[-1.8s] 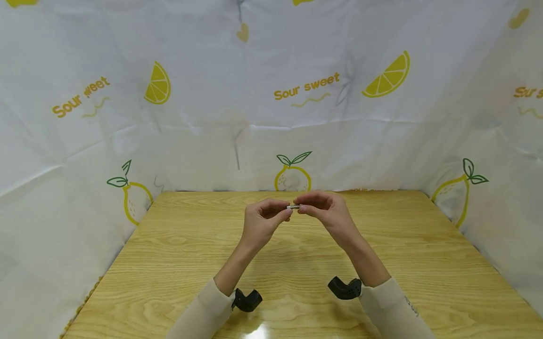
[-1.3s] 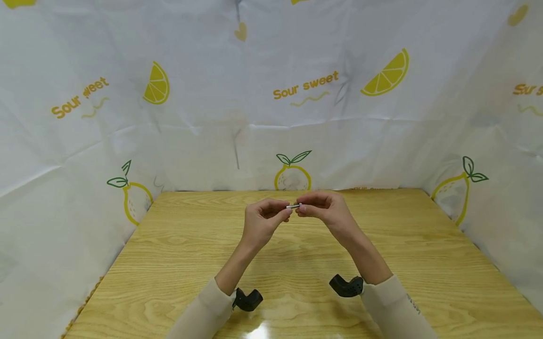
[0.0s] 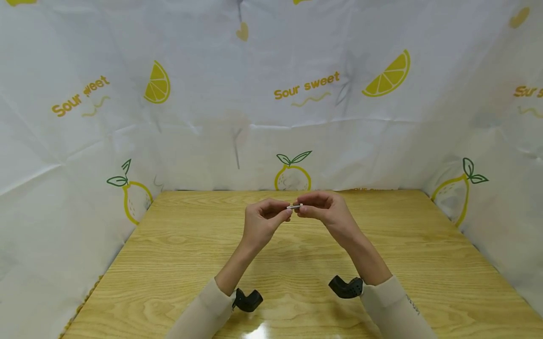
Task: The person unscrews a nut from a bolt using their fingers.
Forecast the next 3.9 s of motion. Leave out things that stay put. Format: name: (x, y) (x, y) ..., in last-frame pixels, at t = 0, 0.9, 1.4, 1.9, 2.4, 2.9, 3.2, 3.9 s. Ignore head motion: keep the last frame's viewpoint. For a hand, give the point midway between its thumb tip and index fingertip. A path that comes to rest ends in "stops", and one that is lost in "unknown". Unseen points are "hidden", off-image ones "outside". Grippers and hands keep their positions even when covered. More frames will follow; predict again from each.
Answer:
small silver bolt: (294, 207) (294, 208) (294, 207) (284, 203) (276, 214) (275, 217) stops
small silver nut: (301, 205) (302, 206) (306, 205) (309, 204) (311, 205) (310, 207) (304, 208) (294, 216)
left hand: (297, 209) (297, 210) (297, 209) (287, 205) (281, 215) (279, 218) stops
right hand: (305, 206) (306, 206) (312, 205) (314, 204) (317, 206) (315, 207) (309, 208) (301, 215)

